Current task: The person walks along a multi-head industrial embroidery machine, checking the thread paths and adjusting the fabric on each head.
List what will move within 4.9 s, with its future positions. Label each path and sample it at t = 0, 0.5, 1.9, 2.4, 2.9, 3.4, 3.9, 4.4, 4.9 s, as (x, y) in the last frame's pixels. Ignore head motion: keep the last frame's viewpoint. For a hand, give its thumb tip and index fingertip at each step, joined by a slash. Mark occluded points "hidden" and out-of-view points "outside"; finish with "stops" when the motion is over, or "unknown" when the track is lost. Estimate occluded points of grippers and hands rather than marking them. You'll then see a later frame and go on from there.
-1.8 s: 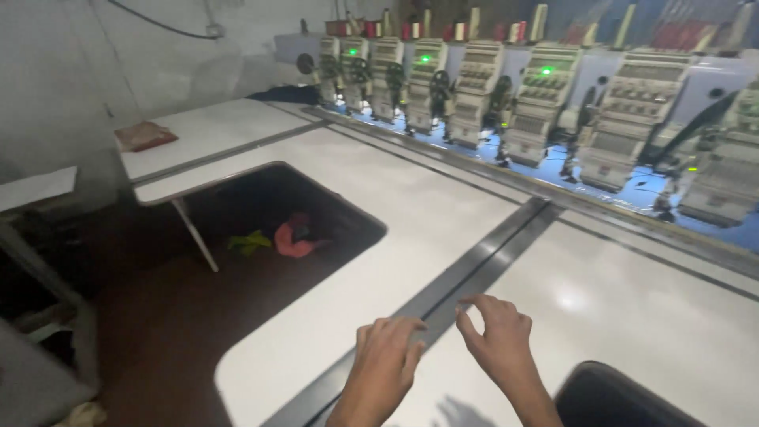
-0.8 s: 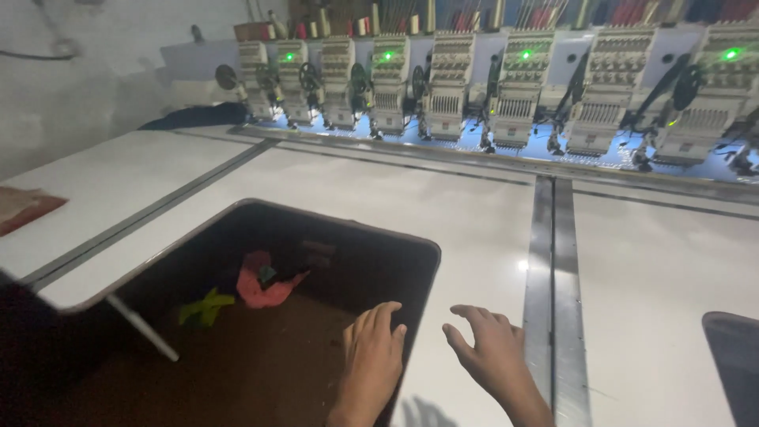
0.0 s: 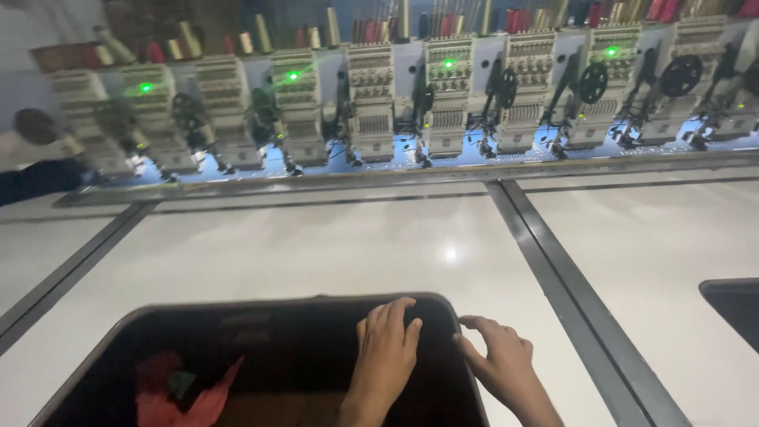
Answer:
left hand: (418, 319)/(415, 302) (393, 190)/(393, 185) (558, 141)/(558, 142) (557, 142)/(557, 145) (577, 145)/(578, 143) (569, 147)/(569, 145) stops
right hand: (456, 333)/(460, 321) (426, 212)/(431, 213) (570, 145)/(566, 146) (573, 147)/(567, 147) (567, 140)/(569, 144) stops

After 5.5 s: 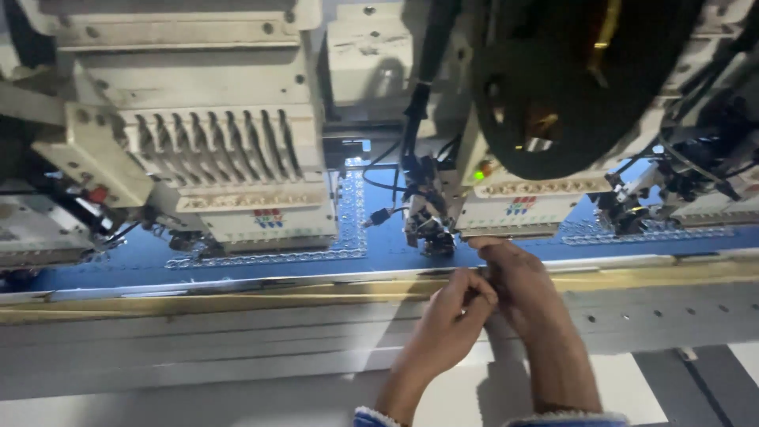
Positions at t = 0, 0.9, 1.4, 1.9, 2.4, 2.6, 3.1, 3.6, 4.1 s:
left hand: (484, 296)/(489, 299) (188, 345)/(212, 340) (195, 315)/(200, 326) (180, 296)/(188, 320) (81, 297)/(107, 289) (86, 284)/(105, 276) (142, 275)/(147, 280) (149, 273)/(149, 273) (114, 298)/(131, 299)
right hand: (486, 250)/(475, 244) (214, 322)/(191, 323) (257, 305)/(241, 302) (261, 317)/(254, 313) (163, 342)/(160, 336) (85, 335)/(91, 335) (134, 339)/(135, 339) (129, 334)/(126, 336) (155, 327)/(153, 324)

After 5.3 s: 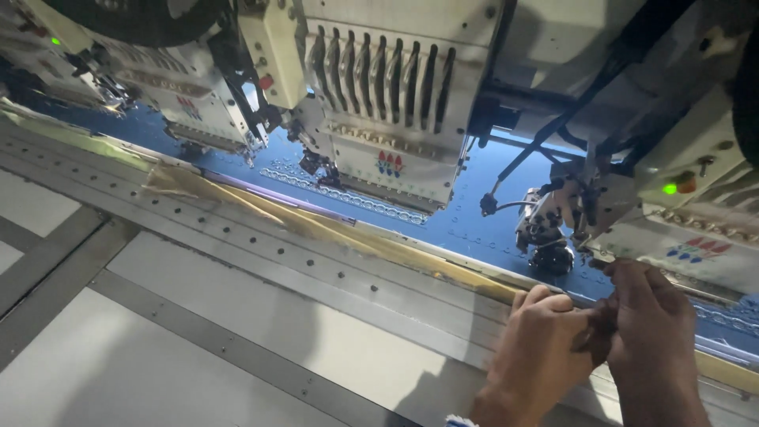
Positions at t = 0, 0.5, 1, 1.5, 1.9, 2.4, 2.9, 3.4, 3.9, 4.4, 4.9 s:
left hand: (603, 341)/(595, 337) (603, 345)/(615, 347) (382, 338)/(386, 346) (277, 224)/(298, 234) (297, 162)/(306, 164) (312, 162)/(315, 160) (304, 166)/(310, 171) (299, 166)/(309, 170) (277, 135)/(293, 143) (320, 208)/(336, 228) (284, 184)/(306, 208)
right hand: (613, 272)/(612, 287) (656, 326)/(650, 280) (409, 288)/(407, 277) (314, 236)/(305, 245) (281, 204)/(282, 210) (272, 216)/(268, 221) (273, 217)/(267, 227) (279, 215)/(274, 224) (286, 215)/(281, 220) (321, 180)/(318, 191) (346, 224)/(343, 230)

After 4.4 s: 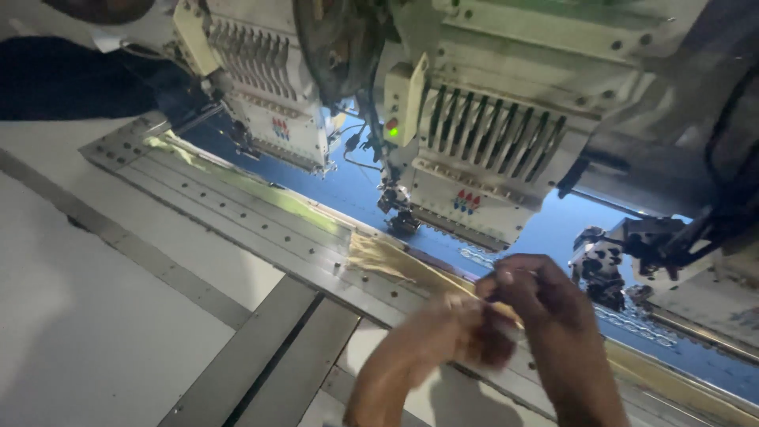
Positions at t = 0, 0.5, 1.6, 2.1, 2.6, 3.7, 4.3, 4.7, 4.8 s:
left hand: (487, 302)/(503, 325) (452, 273)/(466, 297) (428, 264)/(437, 262) (424, 277)/(436, 302) (432, 276)/(439, 301) (425, 277)/(430, 299) (432, 282)/(442, 287) (400, 267)/(407, 284) (400, 269)/(415, 283)
right hand: (499, 276)/(487, 284) (508, 320)/(500, 323) (456, 308)/(450, 308) (454, 291)/(449, 288) (438, 279)/(434, 274) (448, 284)/(445, 287) (460, 285)/(454, 281) (481, 254)/(491, 251) (478, 252)/(487, 249)

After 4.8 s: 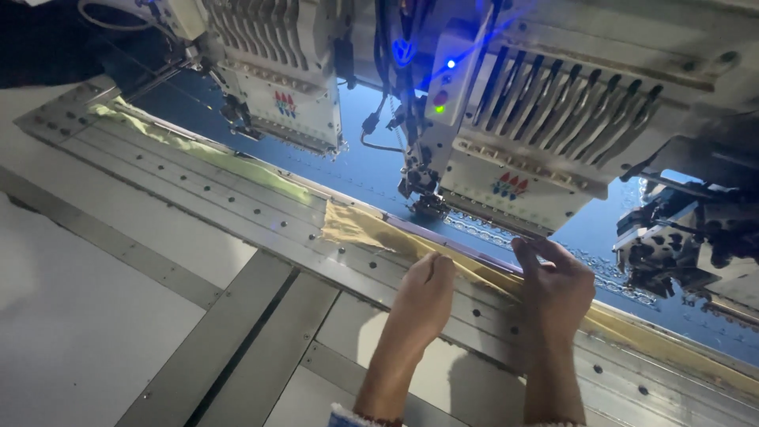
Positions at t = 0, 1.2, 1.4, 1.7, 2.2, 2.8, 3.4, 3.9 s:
left hand: (440, 264)/(457, 278) (466, 244)/(489, 270) (511, 288)/(516, 317) (514, 286)/(529, 315) (497, 275)/(498, 295) (591, 314)/(591, 345) outside outside
right hand: (519, 239)/(527, 234) (530, 256)/(514, 257) (515, 249)/(501, 244) (533, 236)/(523, 222) (512, 244)/(514, 240) (603, 350)/(591, 362) outside outside

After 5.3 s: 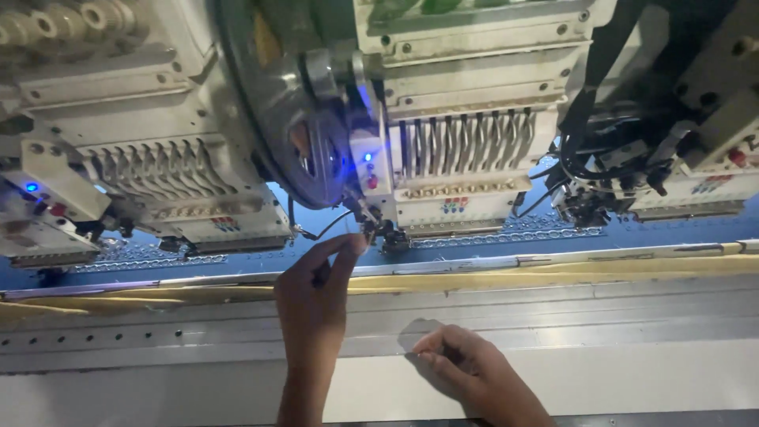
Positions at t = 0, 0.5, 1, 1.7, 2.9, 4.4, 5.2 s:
left hand: (356, 245)/(363, 241) (329, 285)/(343, 286) (413, 348)/(429, 339) (387, 289)/(398, 306) (378, 276)/(383, 284) outside unknown
right hand: (426, 357)/(417, 360) (422, 369)/(417, 355) (430, 401)/(424, 414) (440, 302)/(435, 297) (415, 279)/(430, 268) outside unknown

